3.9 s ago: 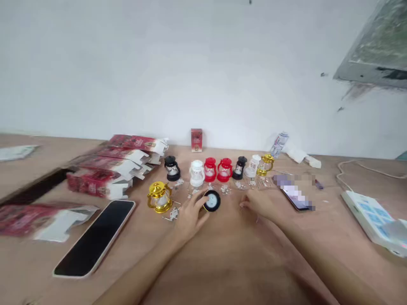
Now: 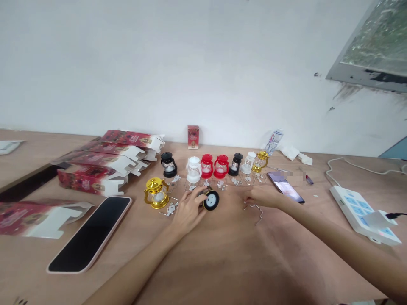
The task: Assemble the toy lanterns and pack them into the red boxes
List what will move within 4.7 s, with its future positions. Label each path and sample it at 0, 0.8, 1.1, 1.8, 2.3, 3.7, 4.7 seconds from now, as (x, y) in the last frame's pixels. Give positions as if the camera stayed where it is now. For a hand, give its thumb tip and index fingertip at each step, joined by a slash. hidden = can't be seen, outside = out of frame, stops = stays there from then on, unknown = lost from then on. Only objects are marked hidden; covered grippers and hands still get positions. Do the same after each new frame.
bronze toy lantern: (211, 200) (209, 198) (210, 199) (211, 201) (211, 202) (205, 198) (201, 197)
thin wire handle: (258, 213) (258, 213) (258, 213) (258, 213) (258, 213) (251, 211) (233, 202)
left hand: (203, 204)/(208, 200) (202, 202)/(206, 197) (201, 203)/(206, 198) (204, 205)/(209, 200) (203, 205)/(209, 201) (197, 193)/(193, 191) (194, 190)/(191, 190)
right hand: (249, 200)/(248, 203) (246, 201)/(248, 204) (246, 201)/(246, 204) (220, 200)/(219, 203) (218, 200)/(217, 204) (253, 204)/(254, 209) (232, 201)/(233, 205)

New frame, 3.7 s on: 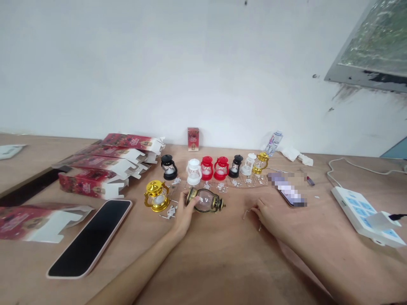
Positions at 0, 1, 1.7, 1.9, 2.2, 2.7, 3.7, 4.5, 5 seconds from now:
bronze toy lantern: (205, 201) (205, 197) (209, 199) (212, 200) (210, 199) (212, 200) (213, 200) (218, 203) (221, 200)
thin wire handle: (252, 213) (231, 206) (230, 205) (230, 205) (234, 203) (234, 203) (231, 202) (231, 205) (240, 200)
left hand: (197, 196)/(193, 193) (195, 193)/(191, 192) (199, 194)/(195, 194) (201, 196)/(197, 195) (196, 192)/(195, 193) (200, 195)/(196, 194) (201, 195)/(197, 194) (204, 199)/(200, 198) (212, 211)/(205, 200)
right hand: (254, 206)/(255, 211) (232, 204)/(233, 207) (230, 209)/(235, 206) (229, 206)/(235, 190) (234, 198)/(234, 201) (237, 198)/(238, 203) (232, 200)/(234, 206) (229, 201)/(228, 203) (240, 195)/(238, 199)

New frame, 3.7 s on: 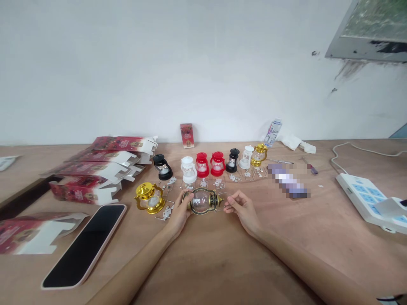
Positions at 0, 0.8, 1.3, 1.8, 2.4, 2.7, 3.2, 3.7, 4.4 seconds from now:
bronze toy lantern: (203, 201) (206, 206) (211, 202) (222, 218) (233, 221) (249, 199) (251, 204) stops
red lantern box: (32, 235) (32, 235) (32, 235) (32, 235) (32, 235) (32, 235) (13, 241) (164, 185) (206, 178)
thin wire handle: (225, 201) (225, 204) (234, 198) (233, 224) (226, 208) hidden hidden hidden hidden
left hand: (195, 194)/(192, 193) (198, 198)/(196, 196) (208, 210)/(201, 198) (221, 221)/(210, 212) (223, 231)/(217, 210) (84, 236)/(106, 216) outside/(34, 236) (156, 199)/(140, 173) (202, 199)/(213, 155)
right hand: (228, 197)/(231, 203) (226, 198)/(226, 200) (237, 191)/(236, 194) (236, 225)/(236, 193) (232, 210)/(240, 183) (238, 191)/(241, 183) (248, 204)/(262, 184) (230, 191)/(212, 181) (226, 163)/(215, 166)

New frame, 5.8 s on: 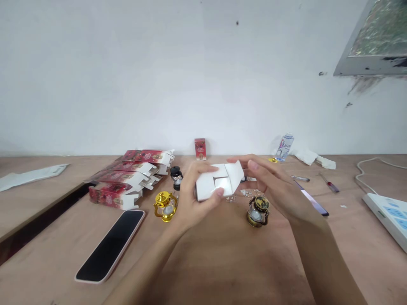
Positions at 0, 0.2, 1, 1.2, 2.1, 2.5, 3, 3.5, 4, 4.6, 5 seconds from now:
bronze toy lantern: (258, 212) (258, 212) (258, 212) (258, 212) (258, 212) (258, 212) (258, 212) (258, 212) (258, 212) (260, 210) (272, 207)
red lantern box: (215, 182) (213, 189) (207, 190) (208, 189) (201, 182) (203, 181) (203, 184) (209, 183) (212, 164) (223, 214) (225, 211)
left hand: (222, 187)/(219, 174) (226, 194)/(223, 178) (224, 193)/(221, 175) (224, 192)/(220, 175) (229, 195)/(225, 181) (223, 190)/(222, 163) (225, 192)/(212, 163) (227, 194)/(219, 169) (209, 176)/(186, 143) (223, 224)/(205, 200) (226, 229)/(210, 204)
right hand: (247, 164)/(228, 163) (228, 185)/(222, 175) (222, 186)/(221, 173) (218, 184)/(219, 169) (218, 185)/(221, 168) (216, 183)/(221, 163) (230, 175)/(225, 165) (224, 181)/(223, 170) (215, 199)/(211, 180) (257, 215)/(263, 193) (278, 203)/(279, 175)

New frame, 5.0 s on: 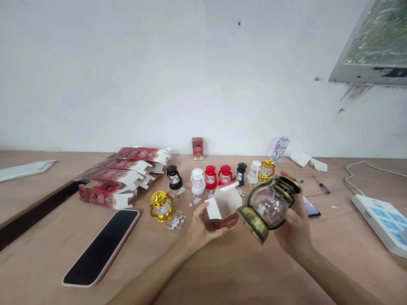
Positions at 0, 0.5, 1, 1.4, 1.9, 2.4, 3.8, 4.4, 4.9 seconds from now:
bronze toy lantern: (270, 208) (227, 198) (226, 207) (227, 213) hidden hidden hidden hidden hidden
red lantern box: (223, 212) (224, 214) (224, 215) (223, 217) (223, 221) (224, 221) (186, 148) stops
left hand: (222, 229)/(207, 204) (222, 232)/(207, 205) (224, 232)/(209, 198) (218, 235)/(218, 208) (220, 236)/(219, 207) (221, 234)/(207, 201) (185, 151)/(182, 141) (195, 148)/(198, 139) (181, 141)/(181, 135)
right hand: (276, 203)/(276, 176) (230, 206)/(227, 185) (227, 211)/(224, 203) (240, 199)/(229, 199) (229, 214)/(218, 192) (229, 214)/(215, 207) (249, 223)/(241, 210) (249, 224)/(239, 212) (246, 229)/(237, 216)

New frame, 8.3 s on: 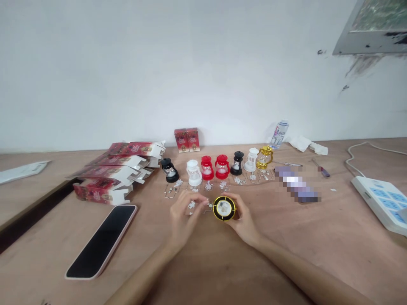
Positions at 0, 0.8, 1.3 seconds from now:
left hand: (206, 201)/(205, 203) (219, 209)/(222, 212) (206, 206)/(209, 208)

